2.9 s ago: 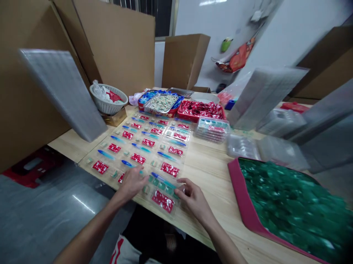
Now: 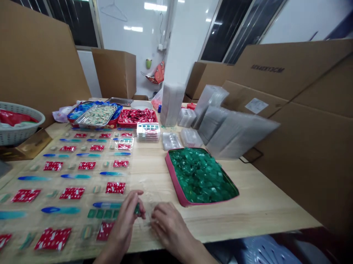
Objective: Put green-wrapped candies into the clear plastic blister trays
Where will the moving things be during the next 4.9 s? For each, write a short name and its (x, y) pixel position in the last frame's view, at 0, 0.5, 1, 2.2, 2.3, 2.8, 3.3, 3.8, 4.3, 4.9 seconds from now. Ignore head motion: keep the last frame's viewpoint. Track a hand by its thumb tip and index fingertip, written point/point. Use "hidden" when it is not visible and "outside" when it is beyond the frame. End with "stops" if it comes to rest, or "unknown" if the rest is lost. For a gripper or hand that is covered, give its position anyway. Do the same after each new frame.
clear plastic blister tray: (147, 209) (153, 202) stops
green-wrapped candy: (137, 210) (149, 204) (150, 200) (152, 184) (151, 183) (152, 182) stops
green-wrapped candy: hidden hidden hidden (183, 177) (181, 177) (168, 186) (156, 184) (152, 189) (155, 186) (155, 186)
green-wrapped candy: hidden hidden hidden hidden hidden hidden hidden hidden (184, 180) (164, 189)
left hand: (140, 193)/(145, 194) (143, 190)/(150, 192) (152, 202)/(147, 199) (148, 183)/(153, 188) (149, 183)/(153, 185) (169, 186)/(170, 186) (157, 184)/(153, 183) (149, 188)/(152, 189) (150, 189)/(154, 193) (164, 192)/(165, 186)
right hand: (155, 221)/(151, 221) (151, 207)/(144, 202) (150, 201)/(154, 198) (183, 180)/(179, 178) (184, 181)/(179, 178) (170, 189)/(167, 182) (156, 186)/(155, 182) (159, 191)/(155, 192) (185, 184)/(179, 183) (164, 193)/(165, 188)

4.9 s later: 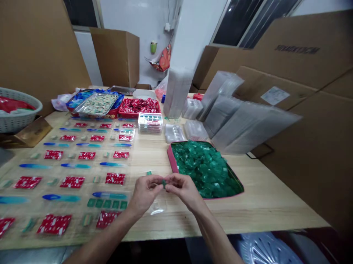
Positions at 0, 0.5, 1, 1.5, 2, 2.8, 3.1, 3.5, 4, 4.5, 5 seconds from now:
green-wrapped candy: (164, 183) (154, 183) (152, 187) stops
green-wrapped candy: hidden hidden hidden (186, 176) (164, 185) (157, 194) stops
green-wrapped candy: hidden hidden hidden hidden hidden hidden hidden (192, 185) (193, 184) (163, 192) (163, 195)
left hand: (164, 186)/(165, 180) (154, 184)/(152, 182) (149, 189)/(152, 188) (150, 186)/(153, 187) (166, 187)/(167, 183) (155, 193)/(155, 194) (151, 193)/(155, 195) (155, 189)/(156, 194) (164, 193)/(165, 198) (165, 196)/(165, 188) (165, 197)/(163, 190)
right hand: (164, 187)/(165, 182) (154, 183)/(156, 184) (157, 186)/(153, 186) (187, 180)/(183, 176) (164, 188)/(164, 184) (159, 193)/(158, 195) (168, 191)/(163, 192) (195, 187)/(189, 187) (191, 186)/(190, 186) (163, 196)/(164, 192) (166, 193)/(164, 195)

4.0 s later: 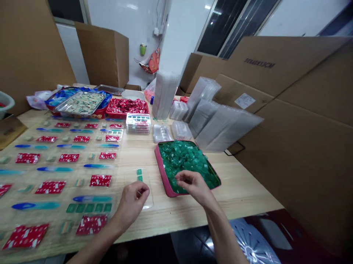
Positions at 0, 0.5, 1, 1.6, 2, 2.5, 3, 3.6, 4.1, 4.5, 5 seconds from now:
clear plastic blister tray: (139, 189) (139, 189) (139, 189) (139, 189) (139, 189) (139, 189) (139, 189) (138, 191) (137, 216) (121, 191) (90, 173)
green-wrapped candy: (139, 172) (139, 172) (139, 172) (139, 172) (139, 172) (139, 172) (139, 172) (139, 172) (144, 198) (137, 183) (111, 170)
green-wrapped candy: (140, 178) (140, 178) (140, 178) (140, 178) (140, 178) (140, 178) (140, 178) (140, 178) (143, 206) (133, 184) (105, 171)
green-wrapped candy: (142, 185) (142, 185) (142, 185) (142, 185) (142, 185) (142, 185) (142, 185) (142, 185) (141, 215) (127, 187) (97, 170)
green-wrapped candy: (143, 193) (143, 193) (143, 193) (143, 193) (143, 193) (143, 193) (143, 193) (143, 193) (139, 226) (119, 190) (89, 169)
green-wrapped candy: (177, 180) (148, 190) (149, 192) (148, 195) (147, 197) (143, 202) (142, 202) hidden hidden hidden (79, 169)
left hand: (150, 191)/(151, 195) (151, 193)/(151, 186) (150, 194)/(149, 188) (150, 198)/(145, 194) (147, 197)/(144, 194) (141, 200)/(141, 199) (138, 197)/(141, 197) (140, 207)/(148, 205) (139, 249)/(144, 247) (114, 198)/(115, 192) (79, 168)/(78, 169)
right hand: (175, 183)/(175, 182) (149, 193)/(150, 189) (152, 190)/(150, 193) (148, 197)/(151, 194) (147, 195)/(152, 193) (150, 201)/(147, 202) (148, 202)/(140, 207) (153, 201)/(142, 202) (155, 193)/(149, 195) (150, 180)/(149, 171) (113, 169)/(118, 162)

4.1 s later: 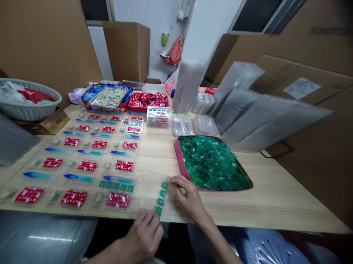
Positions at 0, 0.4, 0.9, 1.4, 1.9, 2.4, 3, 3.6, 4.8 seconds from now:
clear plastic blister tray: (158, 199) (147, 175) (119, 158) stops
clear plastic blister tray: hidden hidden hidden hidden hidden (180, 127) (180, 127) (181, 126) (164, 183)
green-wrapped candy: (164, 186) (159, 171) (134, 158) stops
green-wrapped candy: (163, 194) (153, 173) (128, 158) stops
green-wrapped candy: (161, 202) (147, 174) (121, 156) stops
green-wrapped candy: (158, 210) (141, 176) (115, 155) stops
left hand: (159, 229)/(163, 229) (138, 181)/(139, 176) (109, 153)/(108, 154) (108, 156)/(111, 153) (121, 162)/(121, 160) (164, 199)/(158, 186) (158, 194)/(154, 189) (156, 192)/(154, 188) (169, 201)/(170, 184)
right hand: (175, 184)/(169, 185) (171, 171)/(169, 162) (136, 157)/(140, 151) (136, 156)/(139, 153) (155, 144)/(153, 143) (181, 127)/(182, 131) (179, 126)/(180, 126) (187, 129)/(185, 132) (215, 165)/(210, 157)

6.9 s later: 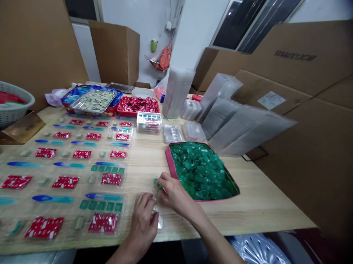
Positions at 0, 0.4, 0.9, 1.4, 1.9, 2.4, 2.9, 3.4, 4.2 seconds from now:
green-wrapped candy: (159, 186) (156, 189) (151, 186) stops
green-wrapped candy: hidden hidden (186, 167) (153, 196) (152, 195) (151, 194) stops
green-wrapped candy: hidden hidden hidden hidden hidden hidden hidden (193, 186) (176, 199)
left hand: (154, 211)/(160, 205) (157, 211)/(160, 207) (155, 210)/(158, 204) (151, 217)/(154, 218) (149, 217)/(154, 219) (149, 217)/(154, 219) (149, 216)/(154, 219) (151, 213)/(155, 213) (172, 206)/(173, 190)
right hand: (166, 189)/(158, 190) (158, 190)/(156, 194) (190, 172)/(184, 169) (158, 199)/(153, 202) (156, 197)/(152, 198) (154, 195)/(151, 201) (152, 191)/(149, 191) (194, 188)/(191, 188) (179, 201)/(176, 192)

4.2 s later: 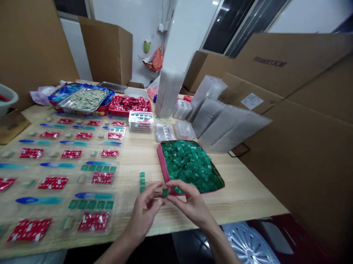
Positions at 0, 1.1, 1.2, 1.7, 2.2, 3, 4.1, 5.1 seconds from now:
clear plastic blister tray: (138, 191) (138, 191) (138, 191) (138, 191) (138, 191) (138, 191) (138, 191) (132, 200)
green-wrapped candy: (165, 193) (149, 196) (149, 196) (145, 196) (141, 199) stops
green-wrapped candy: hidden hidden hidden hidden hidden (147, 210) (139, 210) (134, 222)
left hand: (161, 199)/(162, 185) (148, 196)/(146, 197) (150, 202)/(147, 199) (141, 224)/(143, 216) (140, 221)/(139, 217) (143, 209)/(146, 210) (139, 222)/(134, 208) (138, 227)/(135, 210)
right hand: (167, 194)/(165, 186) (149, 198)/(147, 191) (150, 196)/(148, 190) (148, 196)/(146, 193) (171, 185)/(164, 182) (148, 216)/(149, 204) (145, 211)/(136, 215) (135, 214)/(130, 220)

